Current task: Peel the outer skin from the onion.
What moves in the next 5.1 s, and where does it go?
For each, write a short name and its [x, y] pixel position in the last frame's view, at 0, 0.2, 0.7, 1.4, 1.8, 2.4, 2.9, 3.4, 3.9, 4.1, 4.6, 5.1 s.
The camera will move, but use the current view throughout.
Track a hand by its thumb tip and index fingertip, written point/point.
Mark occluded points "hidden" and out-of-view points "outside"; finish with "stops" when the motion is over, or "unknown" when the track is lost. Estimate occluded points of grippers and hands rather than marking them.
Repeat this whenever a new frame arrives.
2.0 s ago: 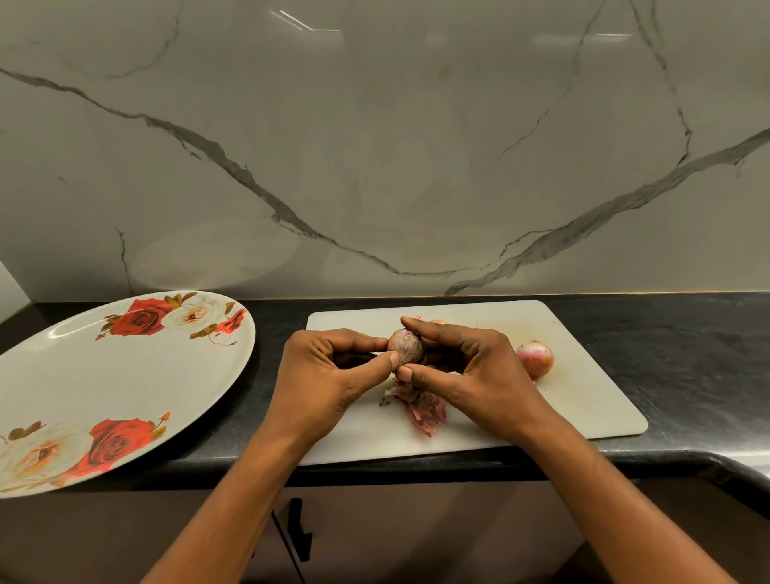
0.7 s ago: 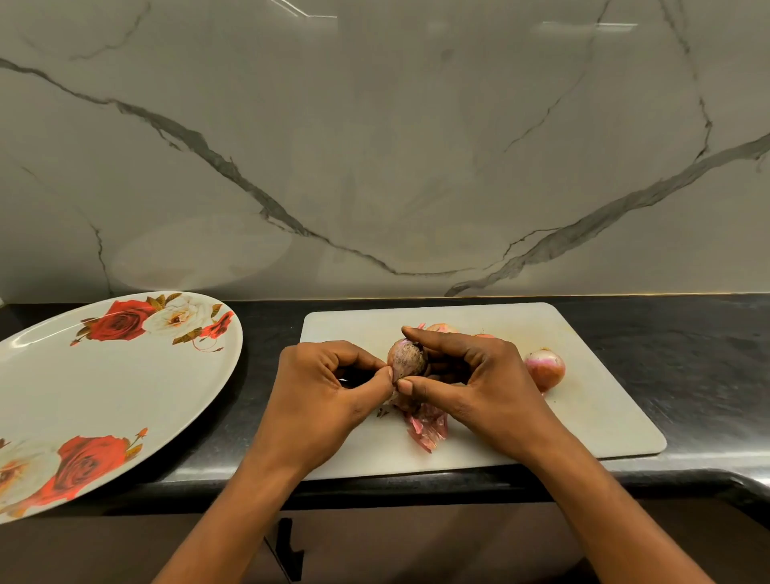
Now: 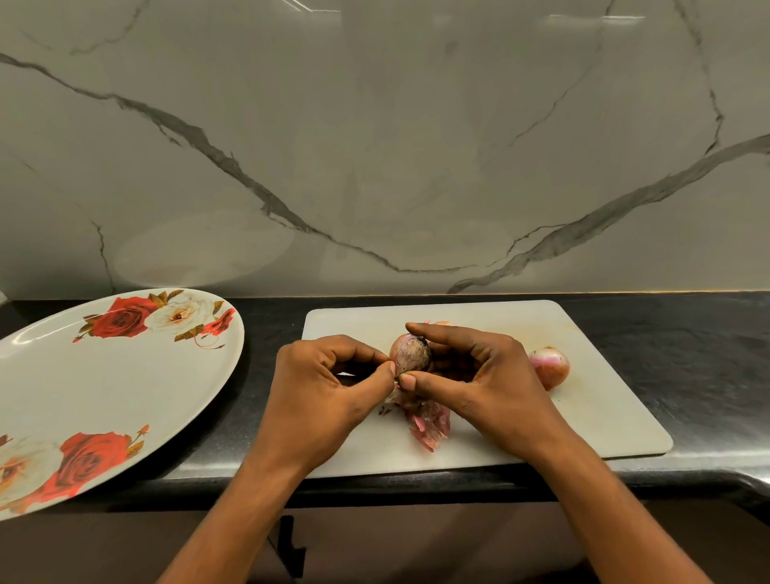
left hand: [388, 367]/[392, 361] [394, 371]/[395, 373] [396, 372]/[396, 366] [385, 365]/[391, 362] [387, 369]/[394, 370] [389, 366]/[397, 360] [380, 362]/[384, 362] [387, 364]/[389, 347] [384, 358]/[387, 351] [377, 353]/[376, 344] [358, 343]/[359, 336] [410, 354]/[403, 340]
right hand: [412, 382]/[411, 324] [410, 390]/[409, 332] [413, 387]/[412, 330] [411, 386]/[410, 329] [411, 391]/[409, 334] [413, 385]/[414, 326] [411, 388]/[410, 331] [414, 387]/[413, 331] [413, 380]/[415, 318] [413, 384]/[424, 299] [424, 380]/[418, 328] [435, 376]/[415, 334]

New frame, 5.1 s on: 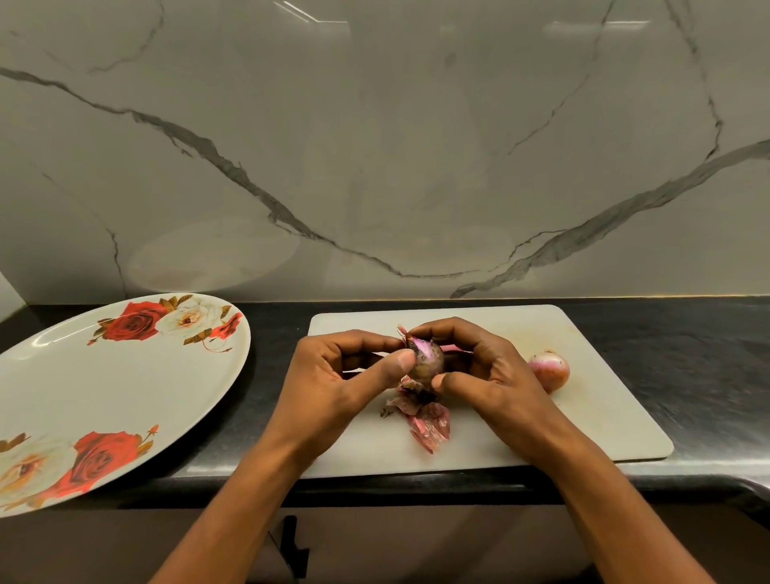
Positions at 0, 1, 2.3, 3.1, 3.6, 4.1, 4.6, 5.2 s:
small red onion: [423, 360] [427, 350] [423, 357] [428, 343] [424, 349] stops
left hand: [410, 357]/[404, 343] [394, 368]/[395, 360] [396, 354]/[402, 358] [388, 363]/[391, 356] [409, 356]/[408, 348] [400, 355]/[406, 353] [398, 355]/[406, 346] [386, 355]/[392, 358]
right hand: [435, 379]/[415, 337] [422, 377]/[422, 327] [418, 385]/[413, 323] [420, 372]/[424, 319] [421, 380]/[419, 324] [418, 384]/[419, 331] [421, 380]/[419, 327] [423, 377]/[423, 327]

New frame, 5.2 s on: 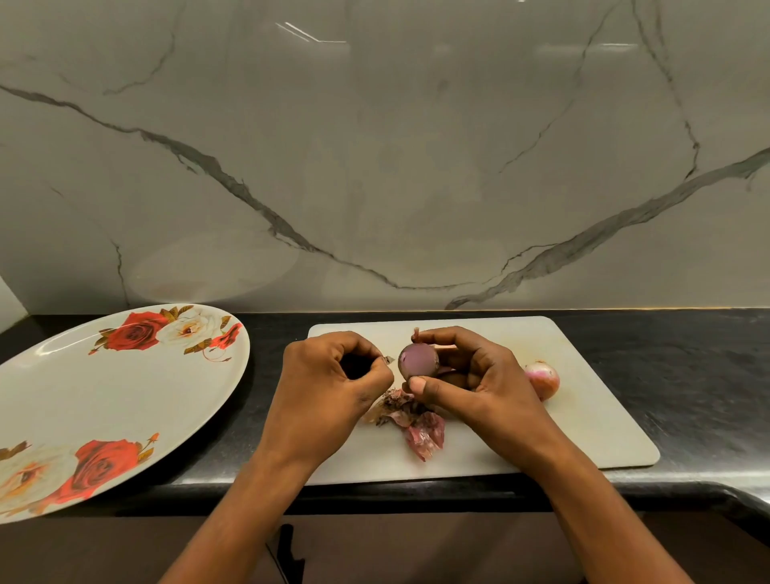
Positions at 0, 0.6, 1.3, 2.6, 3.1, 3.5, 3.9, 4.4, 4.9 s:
right hand: [417, 386]/[417, 337] [417, 379]/[413, 336] [423, 367]/[413, 331] [415, 388]/[404, 346] [414, 389]/[408, 342] [406, 391]/[403, 339] [410, 388]/[408, 337] [413, 386]/[414, 334] [410, 383]/[413, 333]

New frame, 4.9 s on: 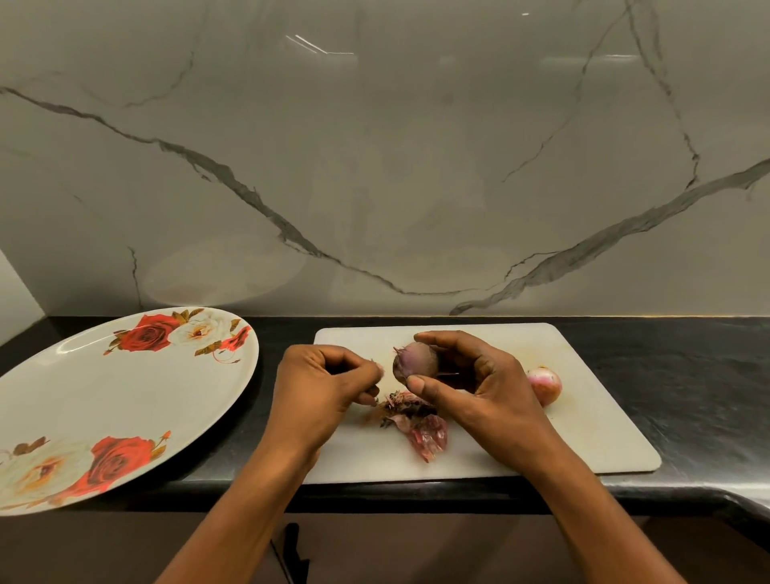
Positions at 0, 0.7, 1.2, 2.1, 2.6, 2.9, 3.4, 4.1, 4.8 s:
small red onion: [416, 362] [396, 372] [384, 368] [388, 370] [388, 370] [388, 370] [380, 362] stops
left hand: [377, 368]/[381, 377] [394, 381]/[397, 351] [387, 388]/[388, 350] [373, 372]/[380, 353] [378, 383]/[379, 352] [378, 380]/[381, 352] [376, 382]/[372, 339] [375, 378]/[373, 338] [359, 360]/[372, 340]
right hand: [415, 385]/[418, 336] [403, 390]/[399, 342] [414, 375]/[406, 347] [400, 378]/[394, 338] [396, 370]/[397, 340] [417, 367]/[398, 345] [397, 368]/[400, 360] [397, 373]/[400, 368] [424, 374]/[422, 379]

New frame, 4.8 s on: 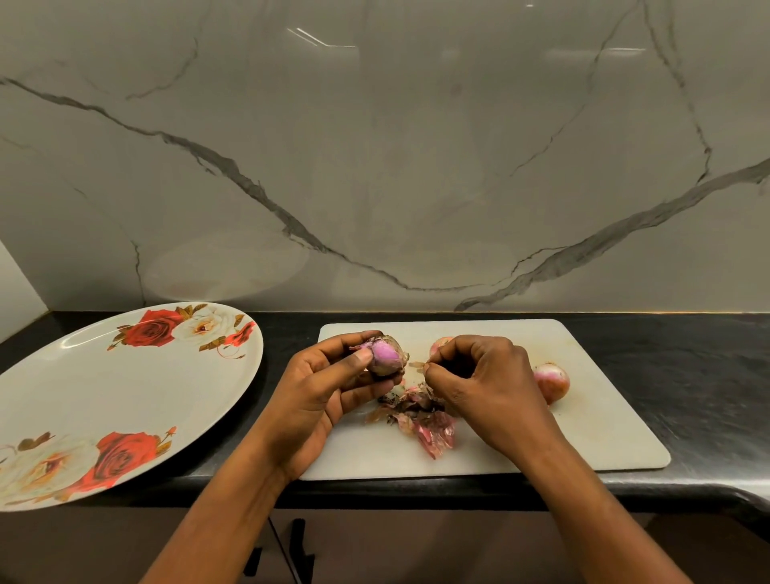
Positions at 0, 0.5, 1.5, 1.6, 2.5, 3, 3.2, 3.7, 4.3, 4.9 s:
left hand: [366, 356]/[378, 335] [377, 371]/[381, 330] [386, 387]/[383, 341] [386, 387]/[383, 343] [387, 389]/[382, 346] [379, 376]/[382, 336] [383, 380]/[386, 337] [382, 382]/[386, 340] [385, 378]/[384, 338] [375, 371]/[377, 336]
right hand: [431, 370]/[430, 375] [395, 363]/[404, 363] [411, 368]/[414, 367] [416, 369]/[413, 369] [407, 367]/[411, 374] [428, 370]/[427, 363] [413, 363]/[417, 358] [419, 367]/[416, 362] [412, 363]/[412, 363] [422, 366]/[416, 357]

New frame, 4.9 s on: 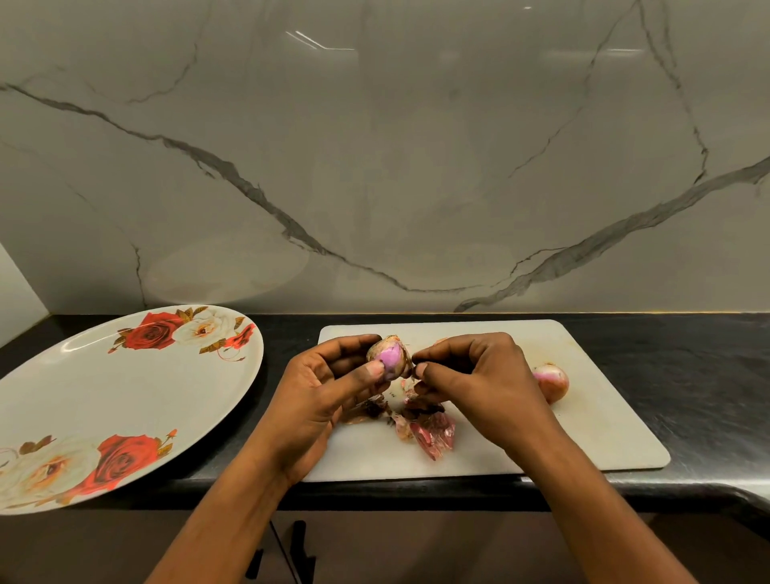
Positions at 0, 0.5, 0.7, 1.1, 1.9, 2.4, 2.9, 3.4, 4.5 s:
left hand: [375, 372]/[377, 337] [376, 375]/[376, 343] [377, 374]/[376, 343] [377, 375]/[371, 343] [375, 368]/[380, 341] [367, 367]/[384, 341] [373, 364]/[383, 341] [374, 369]/[380, 345] [377, 373]/[389, 349]
right hand: [422, 368]/[415, 359] [411, 369]/[407, 360] [412, 367]/[407, 357] [394, 371]/[399, 361] [428, 351]/[423, 352] [426, 350]/[420, 330] [431, 359]/[427, 345] [397, 372]/[395, 342] [419, 365]/[409, 352]

